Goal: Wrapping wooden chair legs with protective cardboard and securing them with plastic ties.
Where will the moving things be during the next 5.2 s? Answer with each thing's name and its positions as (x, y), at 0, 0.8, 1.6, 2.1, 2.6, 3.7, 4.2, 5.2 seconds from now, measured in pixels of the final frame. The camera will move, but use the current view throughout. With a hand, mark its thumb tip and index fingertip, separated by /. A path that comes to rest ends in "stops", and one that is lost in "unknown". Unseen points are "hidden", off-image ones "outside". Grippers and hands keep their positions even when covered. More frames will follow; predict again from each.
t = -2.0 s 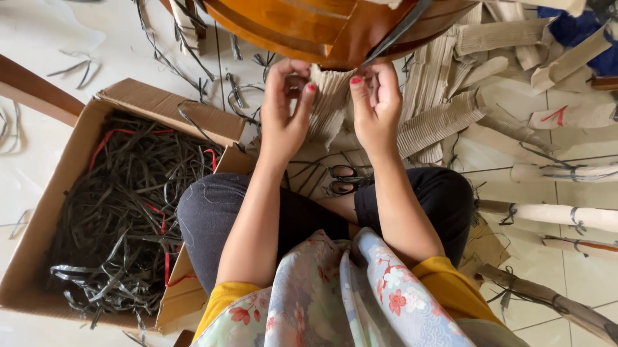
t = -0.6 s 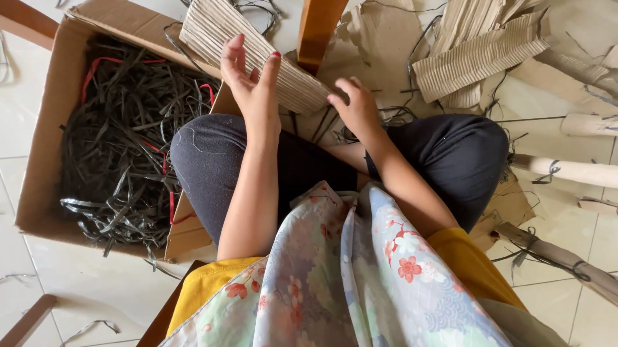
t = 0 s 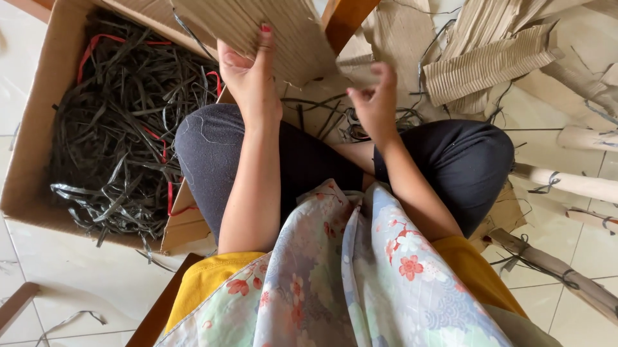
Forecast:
corrugated cardboard sheet: (266, 34) (264, 21) (346, 42) (348, 31) (344, 15) (347, 1) outside outside
gray-black plastic tie: (319, 101) (367, 84) outside (423, 4) outside (390, 13) outside (354, 13)
left hand: (269, 34)/(243, 22) (267, 42)/(263, 41) (333, 92)/(317, 85) (330, 45)/(320, 51) outside outside outside outside
right hand: (351, 92)/(367, 68) (400, 90)/(398, 79) (379, 46)/outside outside outside (407, 45)/(406, 14) outside (367, 14)/(370, 21)

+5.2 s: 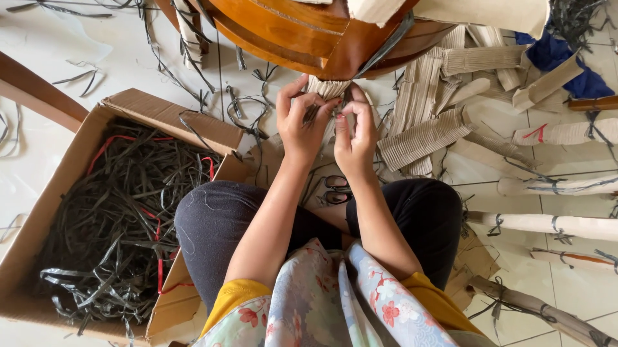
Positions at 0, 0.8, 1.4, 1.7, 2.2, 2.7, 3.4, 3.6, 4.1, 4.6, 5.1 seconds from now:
gray-black plastic tie: (333, 112) (309, 100) (291, 91) (283, 109) (304, 111) (325, 92) (341, 100) (338, 101) (343, 100) (333, 97) (342, 96)
left hand: (334, 96)/(320, 102) (322, 97)/(311, 95) (322, 79)/(315, 76) (315, 81)/(311, 75) (311, 94)/(303, 100) (325, 98)/(322, 103) (333, 102)/(339, 103) (332, 99)/(342, 105) (337, 99)/(339, 104) (340, 102)/(340, 112) (339, 102)/(334, 112)
right hand: (342, 112)/(344, 116) (365, 82)/(342, 66) (361, 79)/(341, 58) (347, 83)/(350, 63) (344, 89)/(346, 87) (354, 98)/(365, 71) (346, 125)/(332, 123) (335, 124)/(325, 113) (362, 107)/(355, 103) (347, 103)/(343, 101) (350, 97)/(348, 106)

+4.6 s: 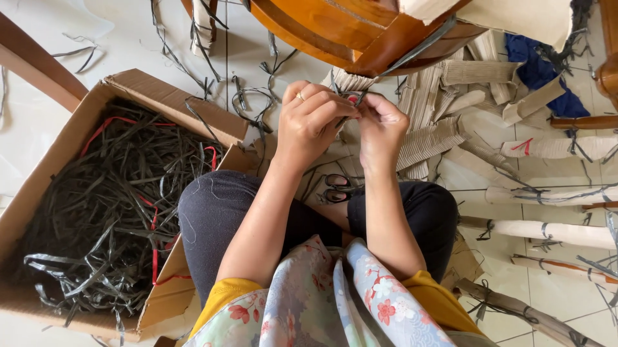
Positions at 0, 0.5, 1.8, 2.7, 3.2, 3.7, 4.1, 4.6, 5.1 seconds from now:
gray-black plastic tie: (346, 95) (355, 95) (337, 103) (350, 105) (358, 98) (370, 97) (372, 100) (363, 90) (359, 84)
left hand: (357, 103)/(355, 112) (352, 102)/(347, 111) (318, 86)/(313, 97) (345, 103)/(347, 115) (359, 107)/(366, 120) (365, 93)/(366, 93) (359, 90)/(360, 98) (359, 95)/(365, 95) (359, 89)/(350, 88)
right hand: (356, 101)/(352, 98) (362, 96)/(358, 104) (378, 125)/(357, 139) (363, 102)/(352, 112) (374, 102)/(359, 110) (379, 97)/(361, 107) (385, 118)/(372, 128) (361, 113)/(352, 113) (366, 98)/(359, 102)

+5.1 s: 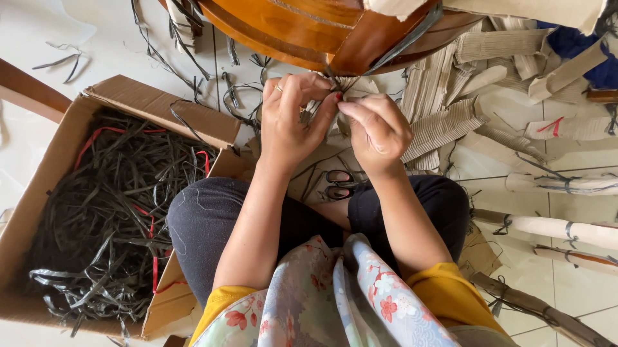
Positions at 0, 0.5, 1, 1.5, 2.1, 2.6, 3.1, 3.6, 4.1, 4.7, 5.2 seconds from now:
gray-black plastic tie: (336, 87) (336, 90) (335, 91) (336, 91) (336, 92) (356, 81) stops
black plastic tie: hidden hidden hidden hidden hidden hidden (308, 163) (322, 159) (277, 143) (282, 137) (323, 131)
left hand: (337, 92)/(326, 92) (334, 97)/(325, 97) (333, 101)/(304, 81) (337, 105)/(303, 76) (320, 103)/(291, 108) (297, 124)/(293, 99) (272, 148)/(279, 141) (267, 143)/(275, 133) (235, 151)/(244, 150) (259, 139)/(267, 134) (318, 129)/(310, 128)
right hand: (347, 100)/(340, 105) (350, 89)/(342, 91) (345, 98)/(344, 100) (343, 99)/(343, 106) (367, 83)/(377, 106) (356, 120)/(369, 106) (315, 169)/(313, 162) (324, 161)/(321, 162) (287, 159)/(294, 159) (277, 138)/(278, 147) (346, 157)/(343, 154)

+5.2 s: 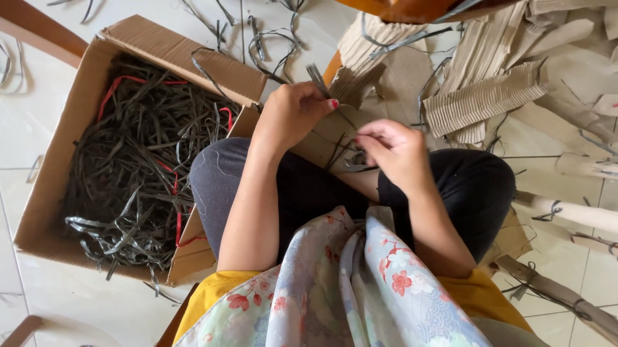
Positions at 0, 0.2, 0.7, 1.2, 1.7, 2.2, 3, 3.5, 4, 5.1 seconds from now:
corrugated cardboard sheet: (365, 56) (365, 56) (365, 56) (365, 56) (349, 55) (346, 56) (348, 62) stops
black plastic tie: (338, 108) (366, 108) (367, 106) (326, 80) (313, 65) (307, 52) (328, 84) (332, 87) (332, 87) (327, 105)
left hand: (333, 107)/(324, 104) (332, 90)/(322, 85) (327, 79)/(319, 72) (317, 76)/(320, 71) (323, 68)/(321, 52) (316, 63)/(313, 37) (329, 90)/(336, 91) (334, 90)/(341, 90) (335, 88)/(339, 92) (347, 138)/(347, 138)
right hand: (362, 138)/(360, 134) (421, 131)/(418, 121) (426, 112)/(432, 95) (370, 68)/(375, 54) (330, 73)/(348, 48) (320, 57)/(332, 46) (384, 63)/(383, 52) (391, 78)/(393, 78) (354, 91)/(355, 65) (334, 112)/(337, 113)

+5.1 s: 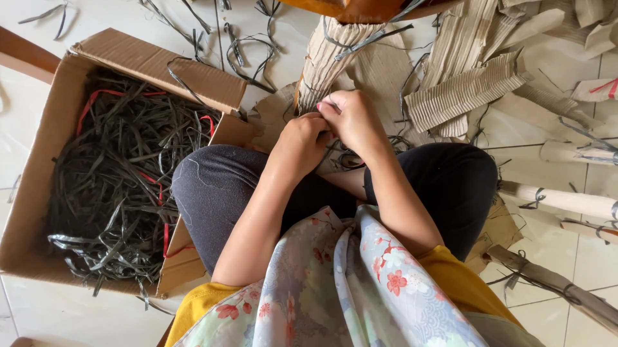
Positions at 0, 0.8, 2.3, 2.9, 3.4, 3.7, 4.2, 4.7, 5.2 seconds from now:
black plastic tie: (309, 102) (322, 92) (312, 95) (311, 105) (300, 88) (307, 84) (304, 87) (304, 87) (307, 91)
left hand: (330, 135)/(331, 135) (320, 91)/(319, 92) (315, 114)/(318, 113) (291, 78)/(302, 97) (268, 56)/(284, 74) (271, 57)/(292, 60) (288, 74)/(291, 93) (293, 94)/(289, 86) (295, 85)/(299, 82)
right hand: (317, 109)/(320, 110) (338, 111)/(338, 120) (320, 100)/(315, 104) (312, 126)/(314, 128) (316, 121)/(322, 123) (320, 109)/(320, 105) (315, 105)/(311, 103) (313, 104)/(312, 103) (319, 113)/(321, 115)

